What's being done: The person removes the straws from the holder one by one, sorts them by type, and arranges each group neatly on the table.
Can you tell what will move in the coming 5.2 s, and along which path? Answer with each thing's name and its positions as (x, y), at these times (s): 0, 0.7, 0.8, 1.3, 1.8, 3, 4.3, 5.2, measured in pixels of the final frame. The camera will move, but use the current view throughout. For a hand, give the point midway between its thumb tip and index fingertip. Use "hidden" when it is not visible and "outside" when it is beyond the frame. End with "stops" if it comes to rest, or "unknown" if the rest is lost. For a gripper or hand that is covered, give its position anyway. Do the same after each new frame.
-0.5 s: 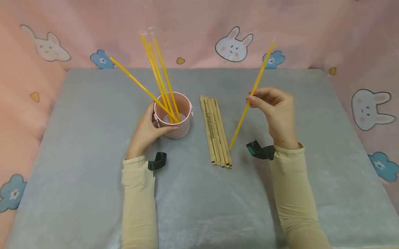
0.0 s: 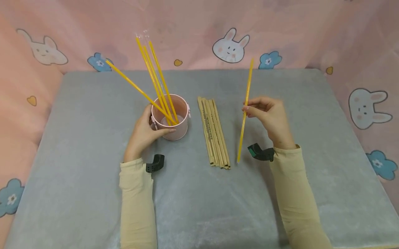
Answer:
yellow straw in clear wrapper: (246, 111) (242, 121) (240, 123) (236, 128) (236, 133) (235, 136) (234, 137) (229, 135)
right hand: (248, 107) (245, 113) (244, 115) (239, 120) (239, 123) (237, 126) (237, 128) (220, 112)

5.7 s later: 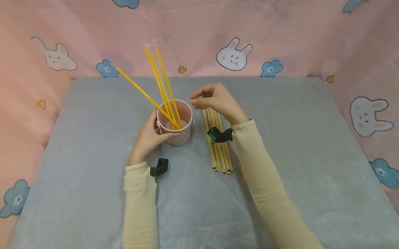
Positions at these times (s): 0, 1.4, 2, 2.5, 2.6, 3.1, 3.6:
yellow straw in clear wrapper: (170, 89) (170, 89) (173, 88) (183, 81) (184, 79) (194, 73) (206, 66)
right hand: (197, 101) (176, 93) (178, 92) (188, 86) (189, 85) (198, 81) (208, 75)

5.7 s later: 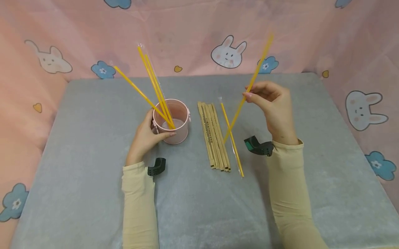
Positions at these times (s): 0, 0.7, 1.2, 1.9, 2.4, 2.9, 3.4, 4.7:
yellow straw in clear wrapper: (249, 89) (251, 101) (249, 112) (249, 124) (246, 128) (244, 132) (242, 134) (239, 138)
right hand: (250, 93) (254, 102) (253, 110) (252, 120) (251, 122) (247, 124) (244, 126) (240, 129)

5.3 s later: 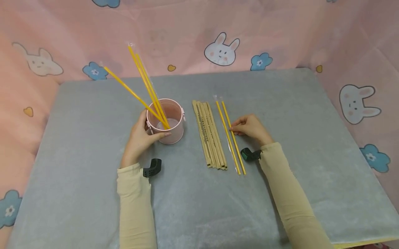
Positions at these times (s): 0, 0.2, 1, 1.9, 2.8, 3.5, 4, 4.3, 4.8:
right hand: (236, 129) (236, 128) (236, 128) (231, 120) (192, 103) (171, 92) (165, 87) (163, 90) (161, 94)

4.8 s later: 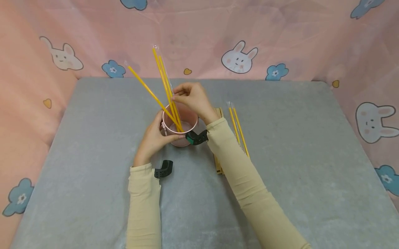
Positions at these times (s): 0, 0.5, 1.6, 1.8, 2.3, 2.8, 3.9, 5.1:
yellow straw in clear wrapper: (171, 94) (171, 94) (187, 84) (190, 83) (201, 75) (212, 68) (271, 80) (265, 130)
right hand: (178, 96) (178, 96) (193, 90) (196, 87) (206, 82) (215, 77) (270, 90) (268, 122)

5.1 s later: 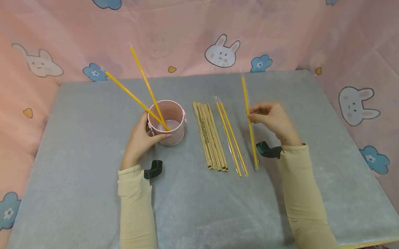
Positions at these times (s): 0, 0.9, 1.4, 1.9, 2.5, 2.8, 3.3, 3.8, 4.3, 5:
yellow straw in clear wrapper: (250, 123) (243, 135) (240, 138) (240, 138) stops
right hand: (252, 115) (244, 124) (241, 127) (240, 127) (240, 127) (240, 127) (242, 127) (234, 119) (209, 111) (164, 106)

